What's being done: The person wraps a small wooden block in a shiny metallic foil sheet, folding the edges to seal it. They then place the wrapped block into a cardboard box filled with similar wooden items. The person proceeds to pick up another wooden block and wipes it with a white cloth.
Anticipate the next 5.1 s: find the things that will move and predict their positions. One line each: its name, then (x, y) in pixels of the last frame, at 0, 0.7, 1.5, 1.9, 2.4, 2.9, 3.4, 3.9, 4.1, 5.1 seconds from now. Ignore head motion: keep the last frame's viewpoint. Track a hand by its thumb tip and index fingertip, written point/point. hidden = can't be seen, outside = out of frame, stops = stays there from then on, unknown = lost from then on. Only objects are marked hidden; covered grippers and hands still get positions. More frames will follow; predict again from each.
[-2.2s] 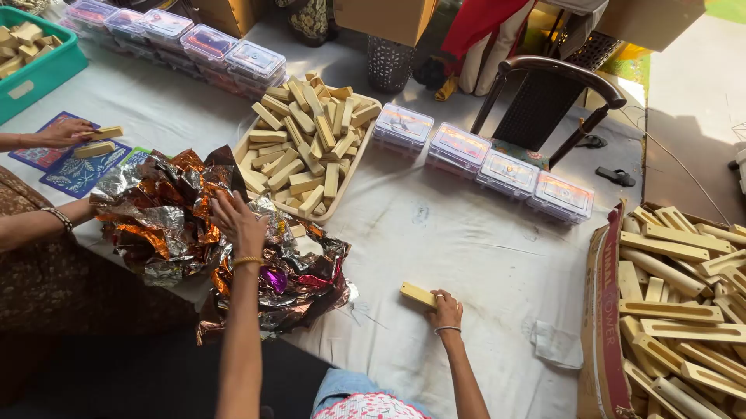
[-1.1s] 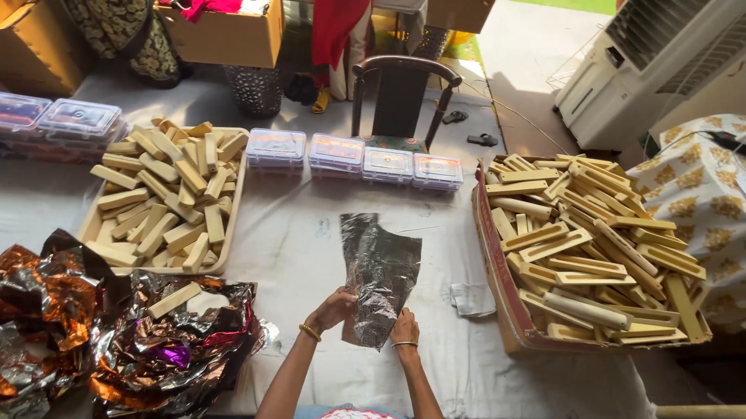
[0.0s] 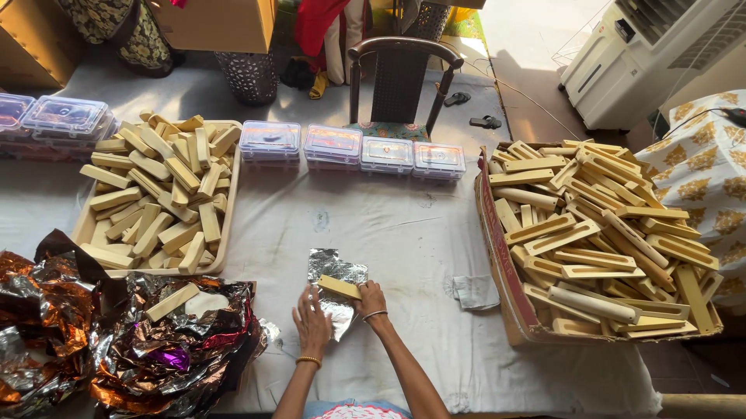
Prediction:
small wooden block: (340, 286) (341, 268) (339, 288) (338, 286) (336, 286) (337, 289) (339, 296) (341, 295) (340, 298) (345, 294)
shiny metallic foil sheet: (335, 298) (326, 288) (339, 309) (341, 309) (338, 310) (339, 308) (340, 317) (339, 319) (338, 291) (340, 312)
left hand: (332, 314)/(311, 287) (343, 330)/(331, 298) (353, 337)/(348, 319) (349, 357)/(355, 318) (335, 288)/(305, 264) (335, 295)/(323, 281) (327, 304)/(329, 282) (330, 300)/(331, 285) (330, 302)/(330, 284) (324, 298)/(330, 292)
right hand: (352, 300)/(356, 284) (355, 283)/(359, 272) (355, 296)/(354, 284) (360, 291)/(350, 278) (359, 288)/(349, 277) (345, 295)/(347, 280) (351, 304)/(352, 281) (345, 306)/(351, 285) (347, 307)/(349, 290) (335, 300)/(342, 277)

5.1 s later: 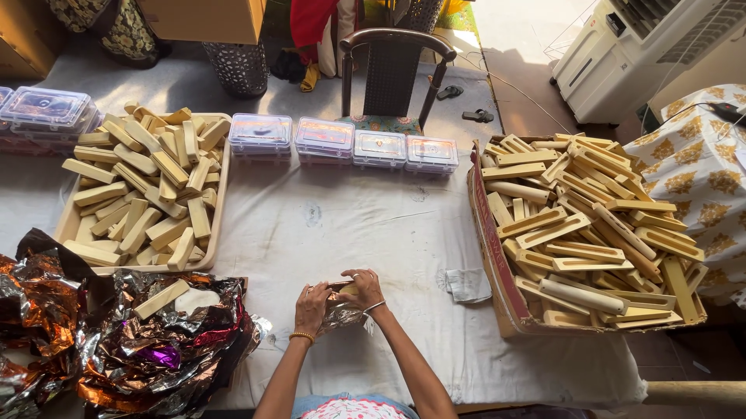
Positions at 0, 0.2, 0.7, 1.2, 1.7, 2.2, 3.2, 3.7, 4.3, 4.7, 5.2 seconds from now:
left hand: (325, 295)/(331, 288) (327, 299)/(333, 287) (332, 324)/(332, 298) (329, 303)/(322, 281) (319, 289)/(329, 275) (325, 292)/(329, 274) (330, 328)/(313, 297) (326, 294)/(328, 287) (327, 304)/(318, 274) (325, 304)/(313, 287) (323, 316)/(292, 298)

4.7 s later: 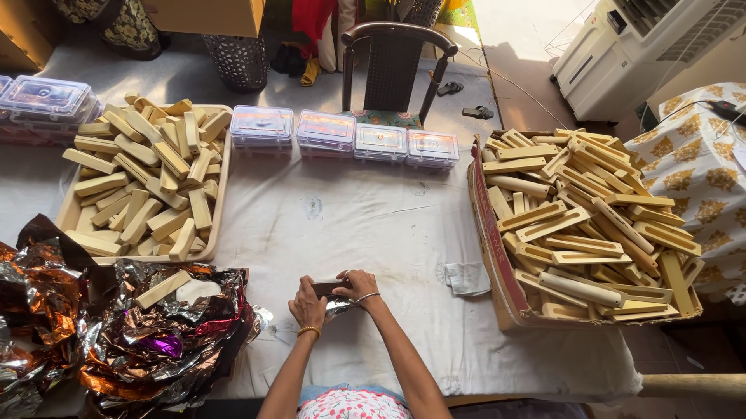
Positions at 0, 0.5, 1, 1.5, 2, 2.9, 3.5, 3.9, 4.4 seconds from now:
left hand: (323, 298)/(311, 281) (321, 309)/(290, 292) (327, 319)/(306, 291) (325, 318)/(329, 299) (325, 304)/(331, 289) (325, 316)/(341, 296) (323, 317)/(335, 293) (326, 316)/(337, 295) (326, 319)/(331, 296)
right hand: (332, 291)/(338, 276) (332, 299)/(340, 278) (334, 304)/(337, 282) (339, 298)/(337, 282) (341, 291)/(343, 275) (347, 287)/(344, 272) stops

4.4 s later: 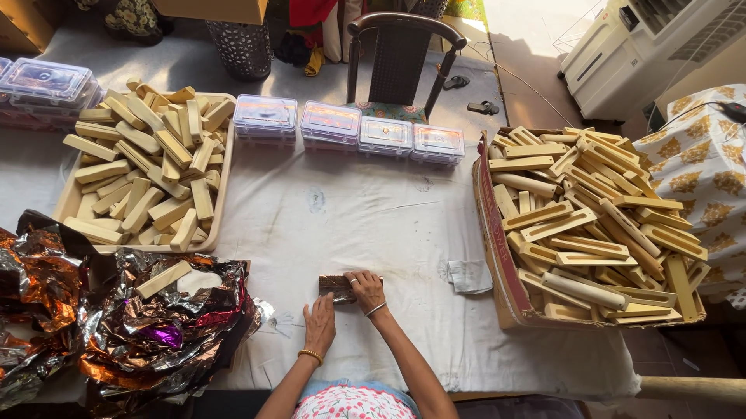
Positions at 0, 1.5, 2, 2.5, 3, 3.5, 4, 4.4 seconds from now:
small wooden block: (343, 283) (346, 281) (344, 281) (346, 285) (344, 291) (385, 263) (434, 240) (436, 246)
shiny metallic foil sheet: (340, 287) (346, 285) (344, 282) (346, 285) (344, 291) (385, 263) (434, 240) (436, 246)
left hand: (327, 315)/(333, 293) (330, 290)/(335, 270) (334, 289)/(334, 274) (329, 289)/(333, 280) (336, 304)/(332, 284) (338, 320)/(314, 286) (337, 320)/(310, 287) (325, 316)/(332, 281)
right hand: (354, 283)/(347, 270) (352, 284)/(352, 269) (353, 290)/(350, 273) (348, 288)/(351, 276) (352, 298)/(350, 281) (390, 277)/(401, 263) (430, 252)/(450, 243) (429, 265)/(445, 248)

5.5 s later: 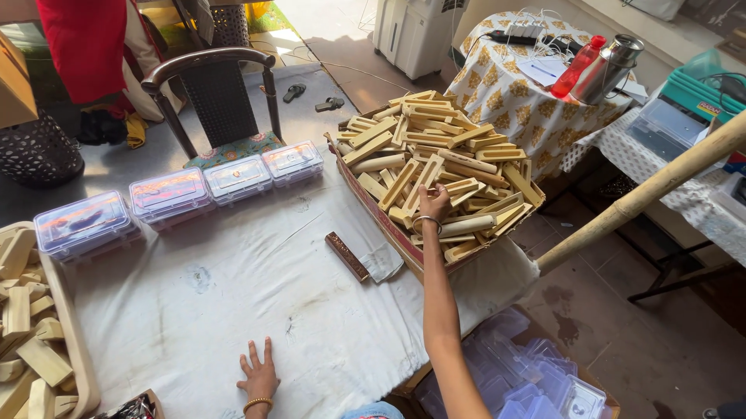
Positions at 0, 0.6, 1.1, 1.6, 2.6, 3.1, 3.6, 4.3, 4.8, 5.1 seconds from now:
grooved wooden block: hidden hidden hidden hidden hidden hidden (282, 344) (277, 370) stops
grooved wooden block: hidden hidden hidden hidden hidden hidden (320, 320) (298, 306) stops
right hand: (422, 184)/(436, 182) (454, 209)/(443, 189) (468, 201)/(466, 186) (469, 198)/(464, 183) (461, 137)/(458, 134) (457, 138)/(448, 125) (298, 313)/(304, 309) (377, 274)/(377, 261) (389, 287)/(392, 277) (380, 291)/(385, 275)

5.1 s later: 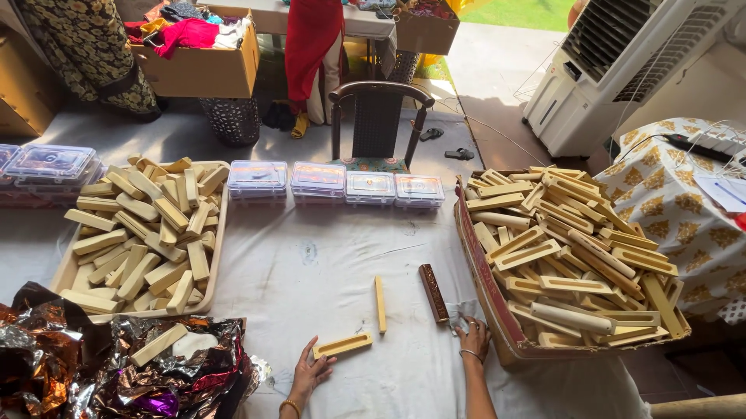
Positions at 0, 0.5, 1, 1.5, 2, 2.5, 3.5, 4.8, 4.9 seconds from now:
grooved wooden block: (343, 346) (340, 346) (343, 340) (357, 330) (361, 339) (351, 339) stops
small white cloth: (466, 318) (457, 353) (444, 375) (381, 327) (380, 327) (368, 330) (352, 346) (373, 337) (353, 347)
left hand: (326, 355)/(318, 339) (322, 352)/(316, 337) (325, 348)/(323, 335) (347, 337)/(346, 326) (336, 343)/(344, 337) (344, 351)/(339, 335) stops
right hand: (455, 329)/(467, 316) (454, 355)/(461, 352) (414, 357)/(451, 357) (381, 334)/(382, 317) (384, 330)/(379, 320) (371, 339)/(364, 325) (354, 360)/(351, 337) (365, 346)/(376, 323) (346, 356)/(360, 327)

